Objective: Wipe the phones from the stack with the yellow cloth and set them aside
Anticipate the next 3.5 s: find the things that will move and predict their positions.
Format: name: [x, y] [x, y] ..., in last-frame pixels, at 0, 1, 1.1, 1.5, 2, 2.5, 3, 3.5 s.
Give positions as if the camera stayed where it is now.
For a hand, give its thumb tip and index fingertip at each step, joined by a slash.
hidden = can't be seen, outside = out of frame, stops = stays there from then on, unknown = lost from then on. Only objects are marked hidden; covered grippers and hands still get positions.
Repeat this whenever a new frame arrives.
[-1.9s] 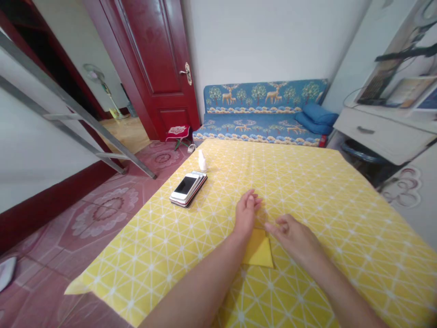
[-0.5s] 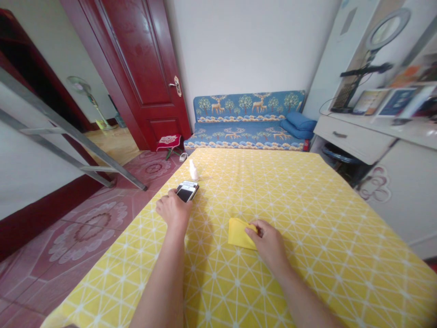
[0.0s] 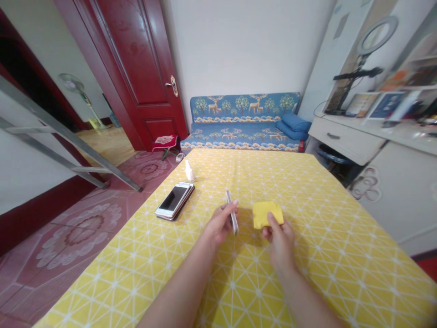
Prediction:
yellow cleaning cloth: [267, 214] [232, 223] [242, 215] [265, 207] [234, 227] [268, 208] [251, 214] [247, 216]
small white smartphone: [232, 212] [241, 211] [245, 215] [255, 228] [243, 213] [254, 232] [243, 222] [235, 212]
left hand: [238, 201]/[237, 208] [235, 204]/[251, 210] [240, 206]/[254, 210] [254, 216]/[261, 219] [241, 206]/[252, 215] [262, 229]/[267, 225] [243, 213]/[245, 208] [233, 206]/[235, 206]
right hand: [268, 213]/[269, 218] [240, 236]/[229, 226] [248, 227]/[238, 216] [269, 218]/[263, 203] [242, 239]/[230, 225] [271, 217]/[265, 209] [258, 225]/[250, 213] [252, 229]/[242, 219]

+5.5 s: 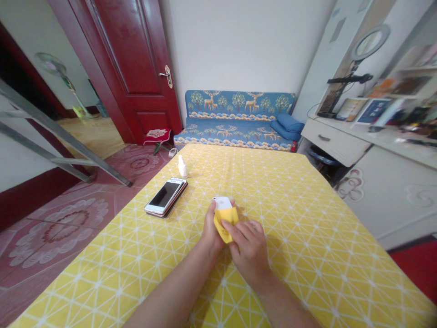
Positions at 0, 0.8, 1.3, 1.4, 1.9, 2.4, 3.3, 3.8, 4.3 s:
yellow cleaning cloth: [225, 223] [237, 247] [237, 247] [237, 247] [237, 247] [237, 247] [225, 242] [225, 232] [225, 229]
small white smartphone: [223, 210] [251, 209] [279, 188] [279, 188] [280, 184] stops
white smartphone with grey screen: [164, 195] [164, 195] [164, 195] [164, 195] [164, 195] [164, 195] [164, 195] [169, 190] [184, 187]
left hand: [219, 200]/[233, 202] [241, 212]/[241, 199] [245, 216]/[250, 213] [245, 216]/[250, 213] [245, 216]/[250, 213] [245, 216]/[251, 213] [210, 197]/[214, 187] [175, 195]/[160, 184] [189, 193]/[174, 181]
right hand: [234, 234]/[222, 222] [254, 214]/[262, 202] [284, 190]/[286, 185] [284, 189]/[287, 186] [283, 184]/[288, 188] [271, 187]/[283, 187] [219, 254]/[219, 233] [227, 239]/[224, 238] [229, 234]/[225, 237]

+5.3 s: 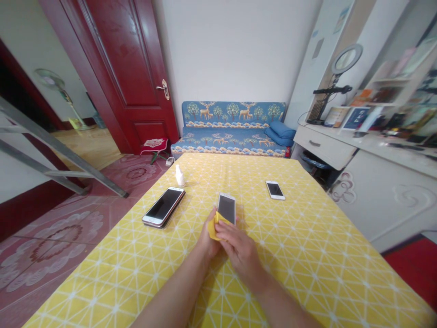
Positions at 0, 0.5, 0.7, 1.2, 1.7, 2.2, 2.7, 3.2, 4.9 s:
yellow cleaning cloth: [216, 226] [247, 207] [250, 203] [217, 225] [229, 216] [255, 210] [242, 214] [240, 224] [229, 238]
white smartphone with grey screen: [226, 212] [241, 225] [243, 230] [223, 214] [233, 219] [245, 237] [232, 217] [221, 207] [217, 202]
left hand: [218, 208]/[233, 217] [238, 215]/[248, 221] [243, 218]/[252, 222] [214, 208]/[227, 217] [227, 209]/[237, 222] [244, 235]/[250, 231] [233, 216]/[231, 210] [225, 210]/[219, 205] [221, 207]/[215, 198]
right hand: [225, 239]/[216, 234] [252, 216]/[248, 205] [254, 217]/[249, 204] [228, 238]/[216, 229] [240, 229]/[228, 218] [262, 215]/[258, 212] [246, 220]/[243, 211] [242, 222]/[236, 221] [235, 224]/[231, 216]

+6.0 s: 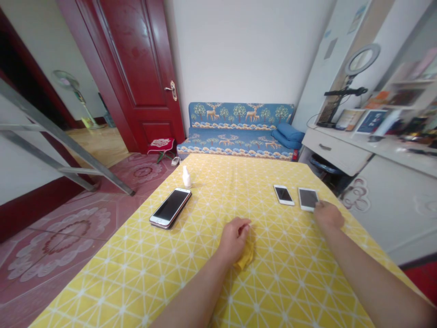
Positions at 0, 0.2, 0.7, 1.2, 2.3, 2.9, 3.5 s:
yellow cleaning cloth: [246, 254] [246, 254] [246, 254] [246, 254] [228, 245] [229, 243] [265, 224]
white smartphone with grey screen: [309, 199] [304, 196] [297, 196] [292, 194] stops
large white smartphone with black screen: [171, 206] [171, 206] [171, 206] [171, 206] [176, 201] [179, 200] [232, 214]
left hand: [248, 226]/[255, 223] [249, 226]/[255, 223] [248, 228]/[255, 225] [249, 227]/[255, 225] [183, 202]/[172, 193] [184, 207]/[165, 192] [232, 215]/[231, 214]
right hand: [318, 201]/[316, 202] [308, 200]/[315, 202] [297, 203]/[298, 198] [292, 203]/[290, 197] [234, 250]/[229, 243] [237, 248]/[230, 243] [267, 221]/[267, 216]

